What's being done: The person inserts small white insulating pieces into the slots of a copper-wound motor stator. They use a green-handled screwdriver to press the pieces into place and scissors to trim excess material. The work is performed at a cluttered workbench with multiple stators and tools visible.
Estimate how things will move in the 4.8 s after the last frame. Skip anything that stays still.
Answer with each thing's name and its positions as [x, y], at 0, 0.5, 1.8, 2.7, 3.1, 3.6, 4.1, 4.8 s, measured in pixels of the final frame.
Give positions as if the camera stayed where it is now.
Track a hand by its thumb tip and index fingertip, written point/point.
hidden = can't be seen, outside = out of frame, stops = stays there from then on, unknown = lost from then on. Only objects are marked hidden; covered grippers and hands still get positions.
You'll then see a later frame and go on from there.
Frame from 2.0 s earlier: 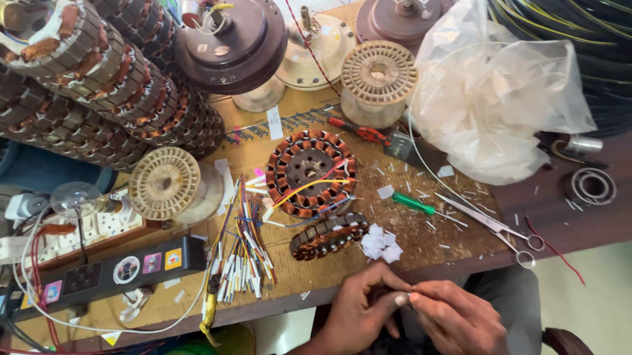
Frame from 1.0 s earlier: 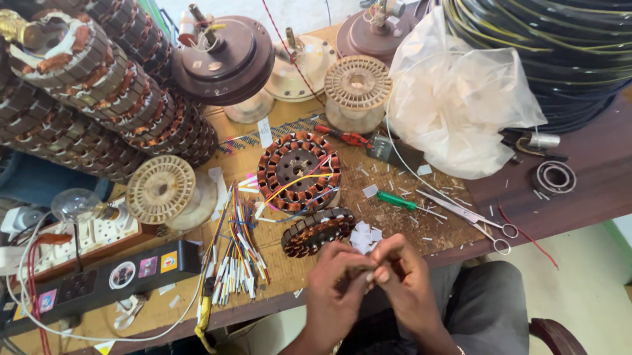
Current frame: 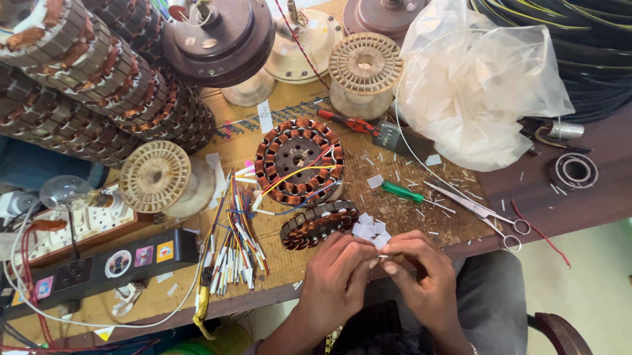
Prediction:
small white insulating piece: [383, 257] hidden hidden [373, 265] [370, 281] [364, 253] [357, 224] [340, 255]
left hand: [371, 265]/[373, 257] [370, 274]/[372, 264] [373, 287]/[373, 282] [369, 269]/[361, 261] [369, 293]/[363, 271] [370, 287]/[367, 276] [319, 242]/[290, 217] [323, 249]/[306, 220]
right hand: [387, 264]/[391, 250] [384, 268]/[388, 258] [384, 287]/[391, 277] [374, 269]/[382, 257] [377, 276]/[381, 273] [379, 279]/[377, 279] [357, 214]/[363, 216] [340, 249]/[349, 248]

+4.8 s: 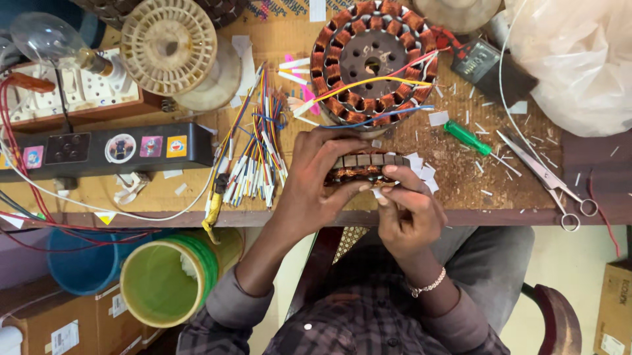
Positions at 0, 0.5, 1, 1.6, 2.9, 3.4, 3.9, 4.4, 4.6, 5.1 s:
copper-wound stator without leads: [365, 170] [374, 170] [366, 170] [367, 165] [375, 171] [379, 171] [381, 164] [382, 158] [379, 159] [378, 164]
small white insulating piece: [378, 194] [387, 197] [382, 202] [388, 177] [392, 180] [396, 180] [394, 172] [390, 167] [389, 172] [385, 175]
left hand: [365, 186]/[357, 144] [371, 184]/[386, 146] [368, 179]/[380, 144] [372, 179]/[381, 143] [382, 186]/[395, 150] [387, 184]/[388, 153] [389, 178]/[382, 151] [371, 174]/[372, 154] [380, 180]/[370, 158] [365, 178]/[365, 159]
right hand: [380, 187]/[393, 190] [390, 194]/[405, 193] [385, 192]/[399, 193] [395, 171]/[397, 168] [405, 184]/[410, 176] [406, 176]/[410, 179] [403, 176]/[403, 174] [401, 173]/[395, 168] [397, 175]/[399, 172] [394, 171]/[391, 174]

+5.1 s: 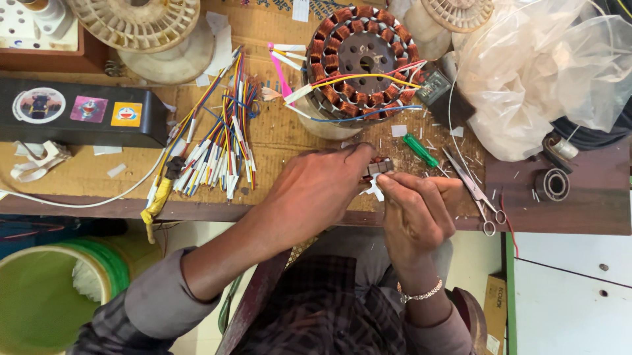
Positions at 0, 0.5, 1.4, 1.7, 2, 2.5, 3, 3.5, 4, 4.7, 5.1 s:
copper-wound stator without leads: [365, 170] [349, 192] [344, 193] [345, 191] [341, 197] [340, 193] [340, 193] [343, 192] [339, 202] stops
green-handled screwdriver: [428, 158] [428, 158] [428, 158] [428, 158] [428, 158] [428, 158] [428, 158] [428, 158] [435, 163] [441, 232] [433, 238]
small white insulating piece: [374, 179] [356, 207] [349, 214] [349, 212] [350, 223] [352, 217] [352, 213] [348, 208] [346, 214] [343, 223] [348, 220]
left hand: [352, 182]/[356, 163] [353, 222]/[357, 179] [351, 217]/[333, 189] [351, 214]/[334, 189] [351, 227]/[335, 200] [355, 229]/[335, 203] [357, 225]/[336, 201] [351, 217]/[331, 193] [339, 238]/[324, 208] [345, 237]/[328, 204] [349, 235]/[333, 202]
right hand: [382, 177]/[382, 178] [351, 206]/[368, 179] [347, 213]/[361, 185] [347, 213]/[361, 188] [346, 221]/[364, 192] [348, 221]/[361, 199] [347, 218]/[361, 197] [370, 215]/[386, 180] [431, 170]/[440, 144] [440, 237]/[474, 212] [431, 239]/[511, 223]

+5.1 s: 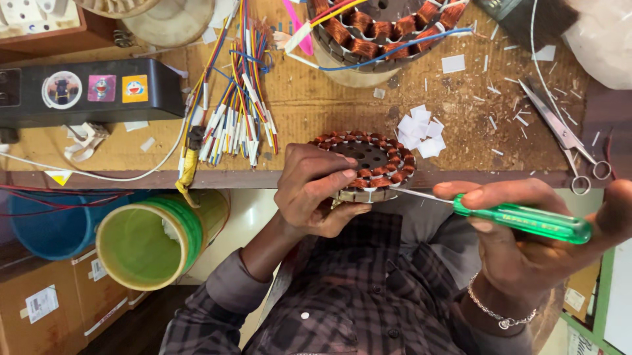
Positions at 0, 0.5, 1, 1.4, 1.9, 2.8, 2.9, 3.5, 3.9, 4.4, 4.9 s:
copper-wound stator without leads: [362, 167] [360, 165] [359, 165] [365, 162] [365, 163] [376, 131] [381, 130] [396, 134] [405, 134] [406, 129] [396, 126]
green-handled screwdriver: [484, 210] [471, 214] [521, 172] [504, 198] [466, 199] [552, 97] [561, 132] [509, 152] [495, 171] [534, 165] [501, 141]
small white insulating piece: [370, 191] [369, 185] [370, 185] [375, 176] [375, 175] [394, 122] [400, 119] hidden hidden hidden hidden
left hand: [374, 207]/[351, 172] [375, 200]/[350, 166] [373, 200]/[349, 168] [378, 194]/[352, 160] [378, 191]/[354, 160] [363, 147]/[355, 107] [369, 148]/[361, 108] [393, 155]/[398, 110] [398, 155]/[425, 106] [398, 147]/[425, 102] [397, 144]/[424, 98]
right hand: [481, 211]/[609, 195] [461, 212]/[554, 208] [518, 172]/[621, 154] [497, 197]/[591, 187] [461, 201]/[531, 186] [572, 112]/[587, 70] [579, 136]/[616, 79] [490, 144]/[536, 132] [484, 156]/[520, 159] [522, 150]/[553, 147] [462, 137]/[505, 122]

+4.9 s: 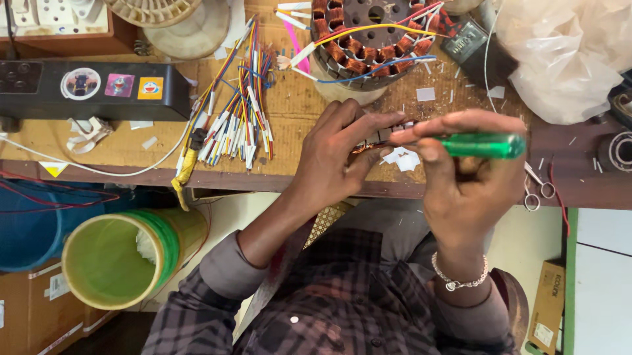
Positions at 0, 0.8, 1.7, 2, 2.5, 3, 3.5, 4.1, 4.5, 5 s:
copper-wound stator without leads: [377, 136] [376, 130] [369, 128] [379, 130] [373, 124] [381, 122] [380, 119] [368, 127] [377, 130] [377, 130]
green-handled screwdriver: [456, 145] [426, 180] [494, 98] [493, 122] stops
left hand: [378, 153]/[398, 113] [378, 147]/[392, 107] [368, 146]/[378, 101] [374, 145]/[385, 103] [378, 136]/[381, 95] [376, 137]/[385, 100] [374, 127]/[378, 88] [347, 129]/[289, 62] [369, 211]/[373, 185] [428, 216]/[432, 172]
right hand: [427, 136]/[457, 126] [400, 168]/[427, 159] [485, 97]/[505, 90] [436, 131]/[439, 121] [383, 139]/[392, 119] [399, 125]/[396, 130] [385, 143]/[391, 114] [522, 221]/[511, 222] [558, 216]/[564, 208] [524, 215]/[539, 209]

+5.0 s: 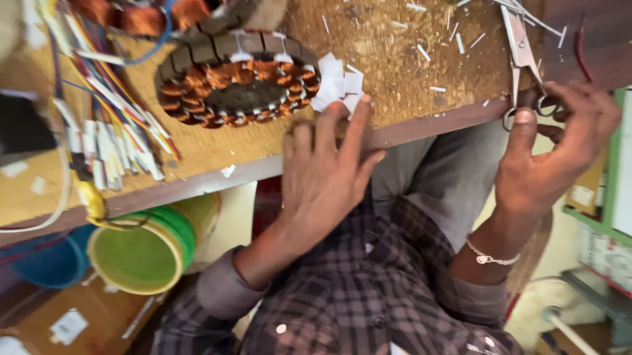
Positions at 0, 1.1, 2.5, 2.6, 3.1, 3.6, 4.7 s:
steel scissors: [521, 51] [558, 76] [418, 172] [406, 165] [399, 170] [394, 171] [441, 154]
small white insulating piece: [352, 103] [361, 128] [407, 123] [398, 121] [390, 123] [378, 122] [385, 135]
left hand: [381, 153]/[366, 95] [354, 147]/[357, 121] [399, 120]/[402, 109] [390, 117]/[393, 110] [386, 115]/[389, 113] [374, 113]/[376, 111] [374, 141]/[381, 122]
right hand: [524, 110]/[549, 94] [530, 144]/[592, 100] [392, 237]/[384, 181] [391, 236]/[378, 185] [390, 241]/[377, 193] [389, 238]/[380, 200] [398, 222]/[392, 184]

